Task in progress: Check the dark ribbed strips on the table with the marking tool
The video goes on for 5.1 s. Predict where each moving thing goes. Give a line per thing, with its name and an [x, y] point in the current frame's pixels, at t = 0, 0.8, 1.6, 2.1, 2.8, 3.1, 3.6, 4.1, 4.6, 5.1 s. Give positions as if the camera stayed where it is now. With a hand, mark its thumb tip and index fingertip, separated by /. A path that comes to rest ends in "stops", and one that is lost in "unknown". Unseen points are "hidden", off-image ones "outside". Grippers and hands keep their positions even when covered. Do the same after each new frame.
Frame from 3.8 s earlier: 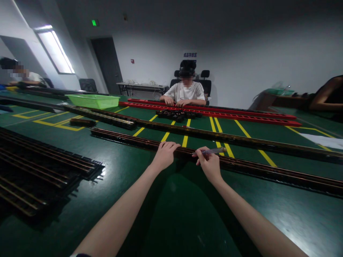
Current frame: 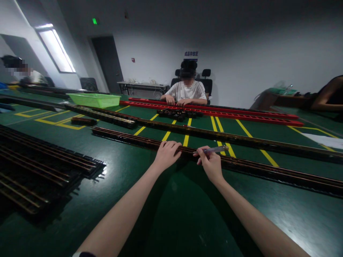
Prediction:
long dark ribbed strip: [215, 158] [214, 158] [208, 157] [208, 156] [207, 156] [207, 156] [207, 157] [206, 157] [203, 156] [199, 155]
left hand: [180, 151]/[182, 146] [178, 151]/[180, 146] [172, 150]/[181, 143] [173, 150]/[180, 144] [181, 153]/[181, 146] [181, 152]/[182, 146] [182, 154]/[181, 146] [182, 152]/[180, 146] [179, 151]/[178, 146] [176, 150]/[179, 145]

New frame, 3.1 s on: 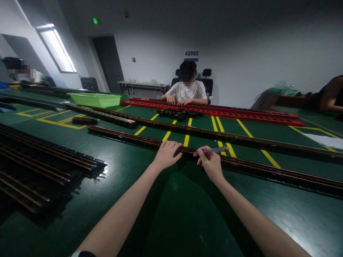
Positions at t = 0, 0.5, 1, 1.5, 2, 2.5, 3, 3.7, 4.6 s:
long dark ribbed strip: [207, 156] [208, 156] [206, 156] [203, 155] [200, 155] [196, 154] stops
left hand: [182, 152]/[182, 146] [183, 153]/[181, 146] [182, 152]/[181, 146] [180, 151]/[179, 146] [177, 150]/[180, 145] [174, 149]/[180, 146] [176, 151]/[181, 144] [181, 153]/[180, 147] [181, 152]/[180, 147]

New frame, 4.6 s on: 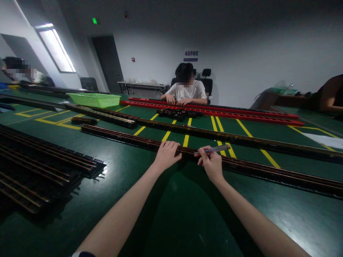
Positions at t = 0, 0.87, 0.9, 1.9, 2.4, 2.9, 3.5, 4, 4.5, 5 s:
long dark ribbed strip: [195, 154] [190, 153] [190, 153] [186, 152] [186, 152] [186, 152] [186, 152] [186, 152] [185, 152] [183, 151]

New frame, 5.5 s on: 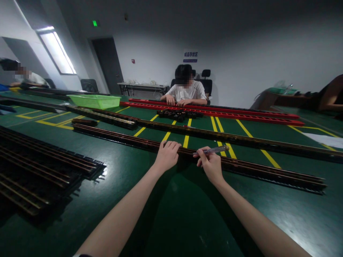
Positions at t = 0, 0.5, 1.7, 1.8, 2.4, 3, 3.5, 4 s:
long dark ribbed strip: [180, 151] [177, 151] [176, 151] [176, 151] [177, 150] [176, 151] [174, 150] [168, 149]

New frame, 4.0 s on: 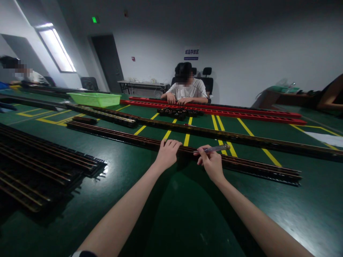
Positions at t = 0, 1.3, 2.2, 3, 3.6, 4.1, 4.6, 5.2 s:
long dark ribbed strip: [168, 147] [169, 147] [165, 147] [159, 145] [158, 145] [152, 144] [150, 144] [154, 145]
gray marking pen: [212, 149] [211, 149] [211, 149] [213, 149] [213, 149] [217, 151] [223, 155] [225, 155]
left hand: [173, 150]/[182, 145] [182, 152]/[181, 146] [179, 150]/[182, 145] [174, 149]/[182, 146] [175, 150]/[182, 144] [179, 151]/[183, 146] [185, 150]/[183, 147] [192, 155]/[191, 148]
right hand: [199, 148]/[197, 153] [197, 148]/[196, 153] [198, 148]/[196, 152] [201, 148]/[198, 153] [199, 148]/[198, 153] [203, 149]/[201, 154] [208, 153]/[205, 156] [210, 152]/[207, 157]

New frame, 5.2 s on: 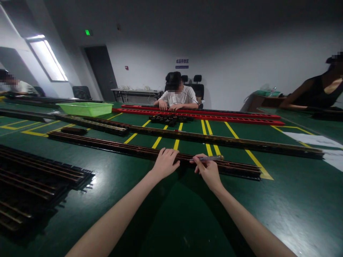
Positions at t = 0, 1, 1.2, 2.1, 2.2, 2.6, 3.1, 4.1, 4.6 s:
long dark ribbed strip: [143, 152] [144, 152] [141, 151] [136, 151] [137, 151] [137, 150] [136, 151] [127, 150] [127, 150]
left hand: [179, 160]/[179, 153] [178, 158]/[181, 153] [176, 158]/[181, 152] [175, 159]/[182, 153] [177, 160]/[182, 153] [179, 161]/[182, 153] [179, 160]/[181, 154] [171, 158]/[180, 153] [179, 160]/[181, 153]

